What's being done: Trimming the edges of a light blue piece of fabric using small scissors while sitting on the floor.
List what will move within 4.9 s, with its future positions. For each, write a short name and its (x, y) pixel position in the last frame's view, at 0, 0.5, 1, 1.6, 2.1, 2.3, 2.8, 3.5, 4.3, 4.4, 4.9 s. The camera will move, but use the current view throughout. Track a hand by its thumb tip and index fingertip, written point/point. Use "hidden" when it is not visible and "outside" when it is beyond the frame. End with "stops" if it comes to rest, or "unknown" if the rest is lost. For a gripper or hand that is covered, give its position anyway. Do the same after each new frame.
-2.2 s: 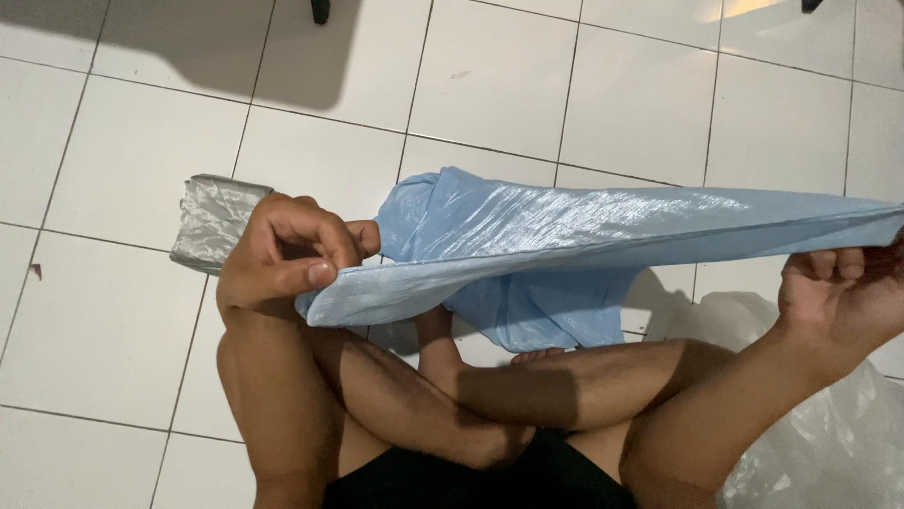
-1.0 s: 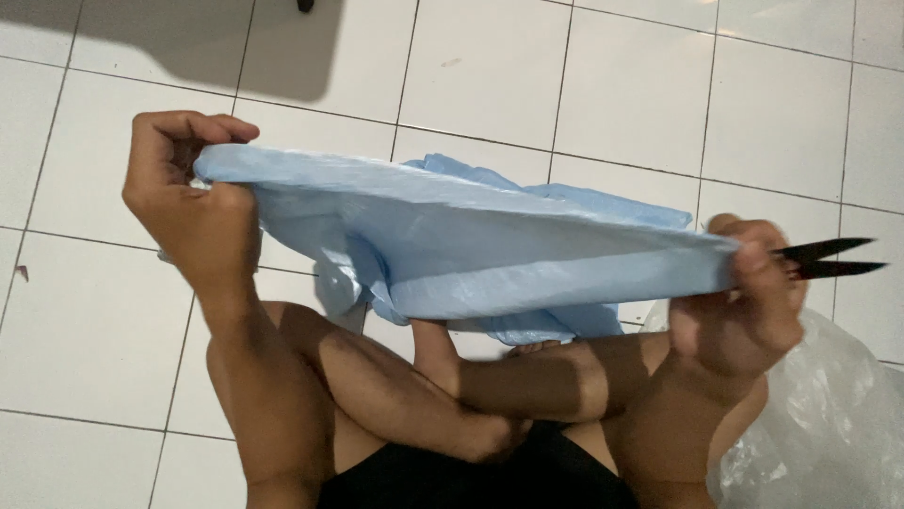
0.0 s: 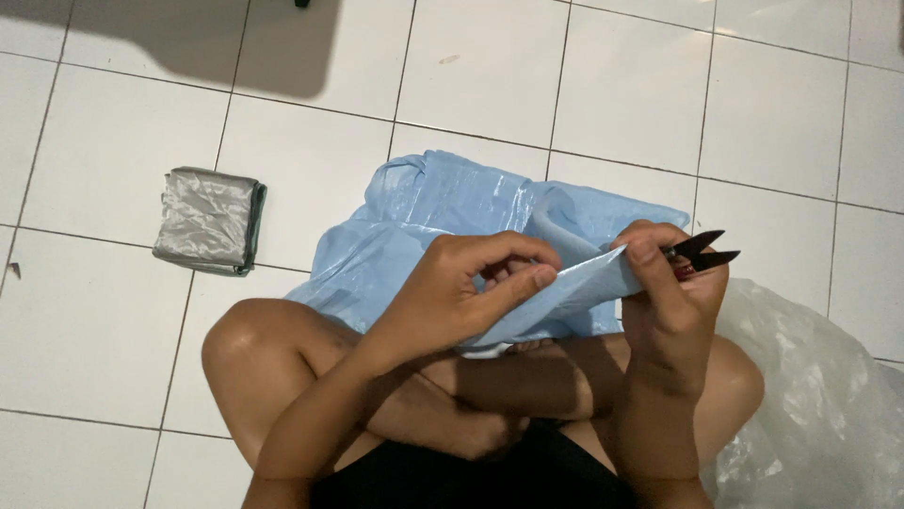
light blue fabric: (473, 219) (478, 214) (503, 254) (504, 255) (503, 255) (510, 254) (518, 254) (520, 254) (534, 250) (533, 250) (491, 243)
small black and red scissors: (692, 256) (664, 261) (679, 254) (681, 265) (685, 278) (743, 251) (820, 238) (881, 225) (835, 209) (829, 208) (653, 192)
left hand: (550, 287)/(559, 270) (534, 282)/(536, 276) (489, 276)/(485, 258) (459, 260)/(460, 265) (456, 257)/(455, 246) (452, 252)/(452, 242) (426, 269)/(430, 269) (404, 260)/(401, 269) (493, 247)/(472, 242) (498, 244)/(478, 236) (453, 249)/(472, 247)
right hand: (638, 247)/(630, 247) (610, 242)/(598, 257) (631, 248)/(618, 267) (644, 252)/(614, 286) (625, 273)/(623, 271) (685, 256)/(675, 250) (763, 239)/(733, 258) (839, 216)/(806, 248) (793, 196)/(765, 190) (783, 194)/(756, 188) (633, 195)/(661, 148)

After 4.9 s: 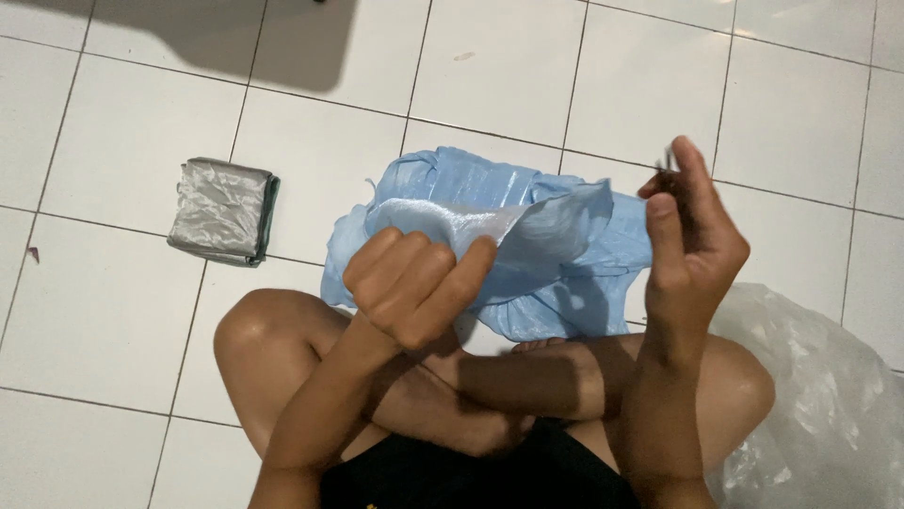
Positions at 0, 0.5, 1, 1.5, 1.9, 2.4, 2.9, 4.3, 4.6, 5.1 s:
light blue fabric: (508, 238) (488, 230) (489, 231) (489, 231) (493, 234) (491, 229) (504, 219) (493, 210) (518, 249) (511, 244)
small black and red scissors: (672, 191) (577, 286) (578, 278) (643, 224) (590, 270) (614, 257) (671, 229) (598, 259) (648, 246) (719, 218)
left hand: (471, 243)/(489, 241) (493, 268)/(502, 265) (511, 278)/(516, 272) (507, 276)/(515, 267) (507, 280)/(520, 276) (520, 259)/(521, 268) (538, 250)/(517, 255) (541, 260)/(543, 258) (496, 252)/(494, 268) (441, 209)/(436, 235)
right hand: (651, 194)/(682, 147) (543, 279)/(564, 243) (548, 264)/(560, 236) (659, 241)/(643, 209) (552, 274)/(576, 205) (580, 241)/(577, 244) (656, 210)/(609, 214) (551, 260)/(553, 252) (621, 267)/(610, 263) (704, 240)/(680, 242)

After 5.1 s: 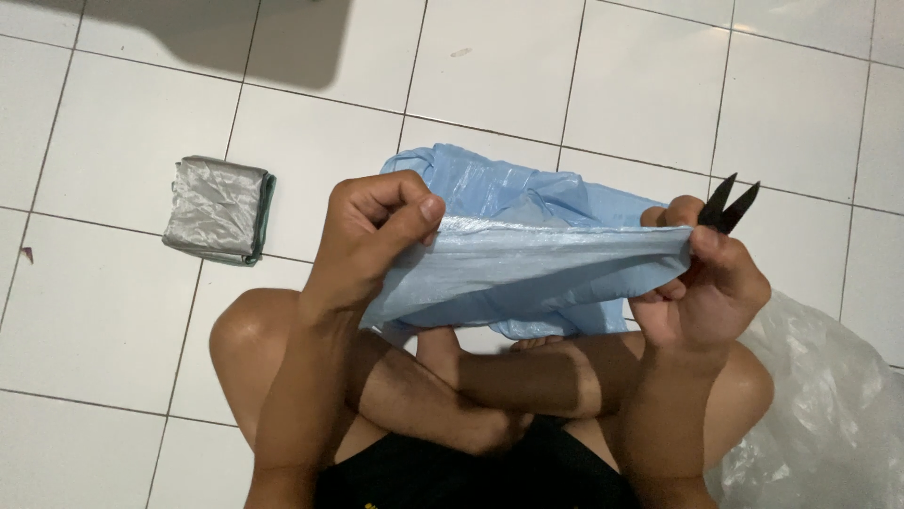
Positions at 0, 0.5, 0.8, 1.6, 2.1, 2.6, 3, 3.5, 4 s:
light blue fabric: (508, 243) (511, 238) (520, 244) (517, 251) (496, 235) (504, 229) (515, 229) (539, 241) (528, 239)
small black and red scissors: (719, 216) (796, 265) (818, 291) (883, 246) (793, 230) (833, 217) (848, 223) (870, 216) (784, 186)
left hand: (437, 207)/(432, 234) (444, 209)/(434, 230) (430, 245)/(393, 300) (397, 237)/(365, 220) (321, 140)/(333, 137) (314, 136)/(334, 128) (321, 137)/(341, 151) (399, 176)/(411, 177) (410, 185)/(416, 171)
right hand: (703, 238)/(678, 240) (726, 223)/(740, 227) (774, 233)/(774, 241) (840, 250)/(801, 249) (710, 216)/(737, 215) (762, 202)/(760, 194) (783, 207)/(783, 212) (823, 195)/(818, 202) (745, 161)/(749, 158)

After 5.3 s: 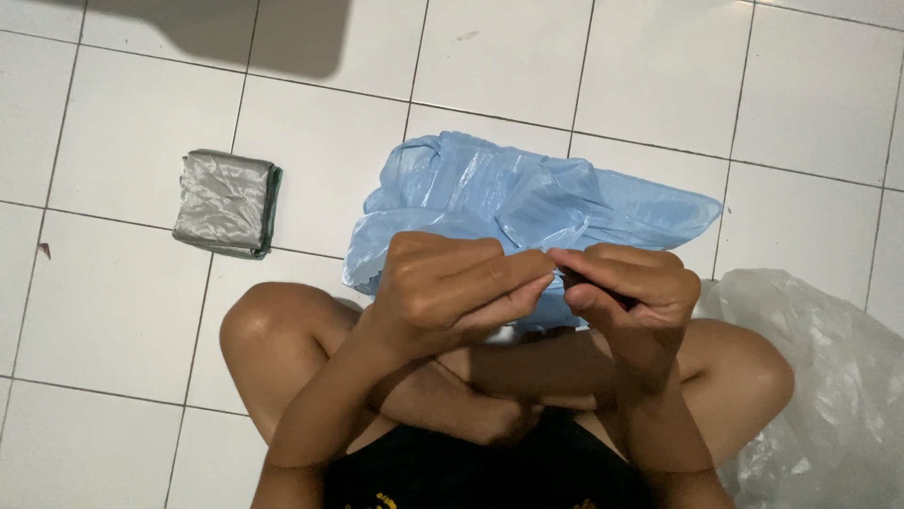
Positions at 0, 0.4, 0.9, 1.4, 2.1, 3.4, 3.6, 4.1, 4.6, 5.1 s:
light blue fabric: (516, 219) (515, 220) (515, 220) (514, 221) (512, 210) (536, 234) (534, 234) (539, 227) stops
small black and red scissors: (586, 283) (586, 282) (582, 259) (575, 274) (613, 265) (683, 216) (737, 208) (846, 243) (778, 284) (687, 260)
left hand: (539, 268)/(556, 263) (538, 269)/(553, 261) (542, 270)/(552, 262) (547, 265)/(552, 260) (549, 270)/(562, 268) (506, 254)/(515, 262) (487, 250)/(492, 257) (438, 276)/(441, 285) (559, 313)/(570, 260) (512, 258)/(507, 202)
right hand: (566, 291)/(557, 261) (561, 286)/(555, 256) (580, 269)/(566, 242) (573, 283)/(557, 251) (560, 279)/(568, 236) (648, 217)/(638, 219) (705, 209)/(690, 224) (807, 238)/(775, 249) (727, 281)/(715, 271) (636, 246)/(642, 242)

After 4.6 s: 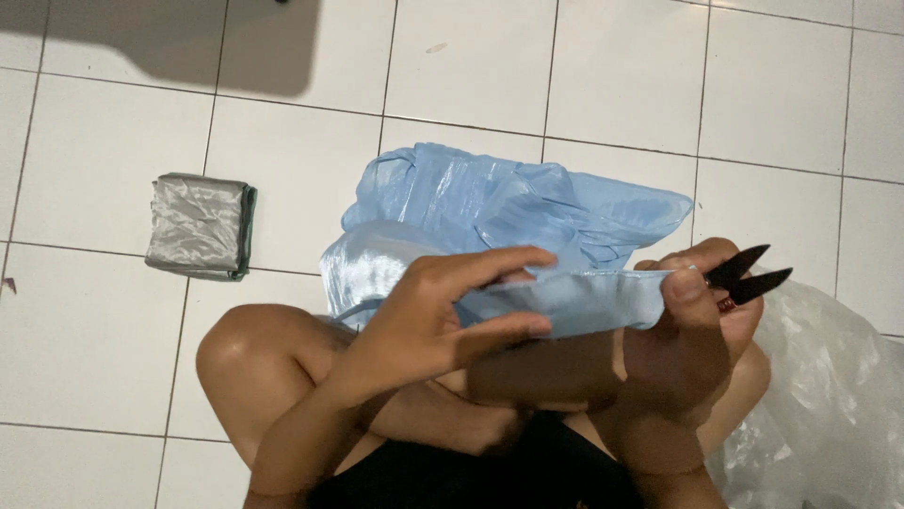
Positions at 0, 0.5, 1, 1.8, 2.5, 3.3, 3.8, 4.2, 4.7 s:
small black and red scissors: (737, 281) (653, 261) (569, 270) (534, 263) (531, 259) (582, 269) (643, 241) (670, 237) (698, 222)
left hand: (532, 322)/(539, 268) (481, 270)/(473, 216) (473, 243)/(442, 158) (479, 248)/(444, 154) (487, 252)/(451, 158) (497, 254)/(471, 160) (476, 273)/(478, 265) (452, 268)/(456, 268) (454, 225)/(465, 247)
right hand: (690, 281)/(679, 271) (605, 250)/(609, 246) (566, 251)/(578, 263) (539, 249)/(543, 256) (549, 241)/(540, 258) (525, 270)/(567, 215) (607, 241)/(610, 238) (635, 227)/(629, 238) (666, 201)/(671, 205)

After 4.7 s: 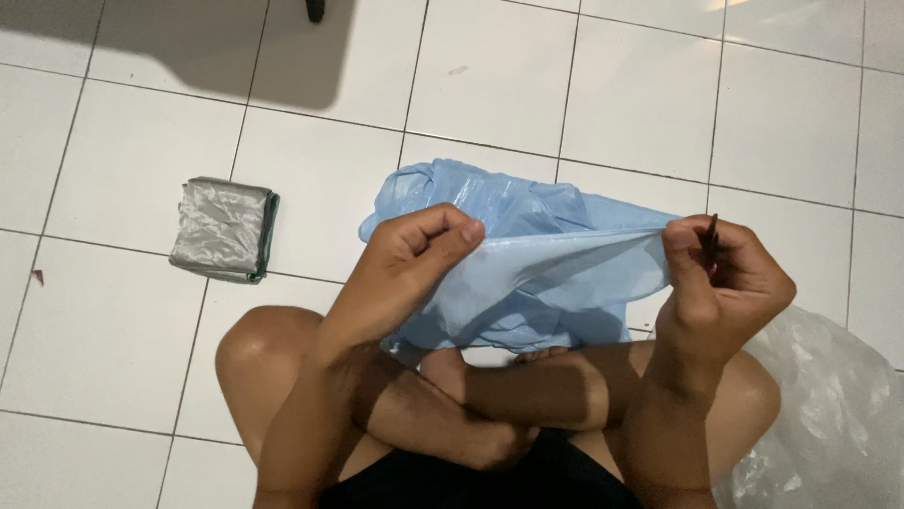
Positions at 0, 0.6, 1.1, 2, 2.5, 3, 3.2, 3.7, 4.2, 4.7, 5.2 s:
small black and red scissors: (709, 243) (783, 239) (740, 225) (813, 212) (728, 223) (591, 289) (593, 282) (592, 280) (589, 273) (585, 272) (580, 269)
left hand: (475, 236)/(484, 257) (449, 262)/(452, 264) (446, 253)/(450, 256) (440, 278)/(447, 290) (444, 246)/(459, 251) (473, 258)/(488, 268) (473, 258)/(488, 267) (477, 260)/(491, 269) (486, 262)/(496, 267) (491, 270)/(502, 270) (497, 273)/(507, 275)
right hand: (678, 222)/(683, 226) (752, 209)/(739, 231) (701, 203)/(706, 208) (780, 179)/(771, 196) (693, 216)/(744, 177) (596, 272)/(609, 277) (594, 269)/(608, 272) (595, 267)/(607, 274) (587, 265)/(605, 268) (589, 260)/(602, 266) (581, 261)/(598, 261)

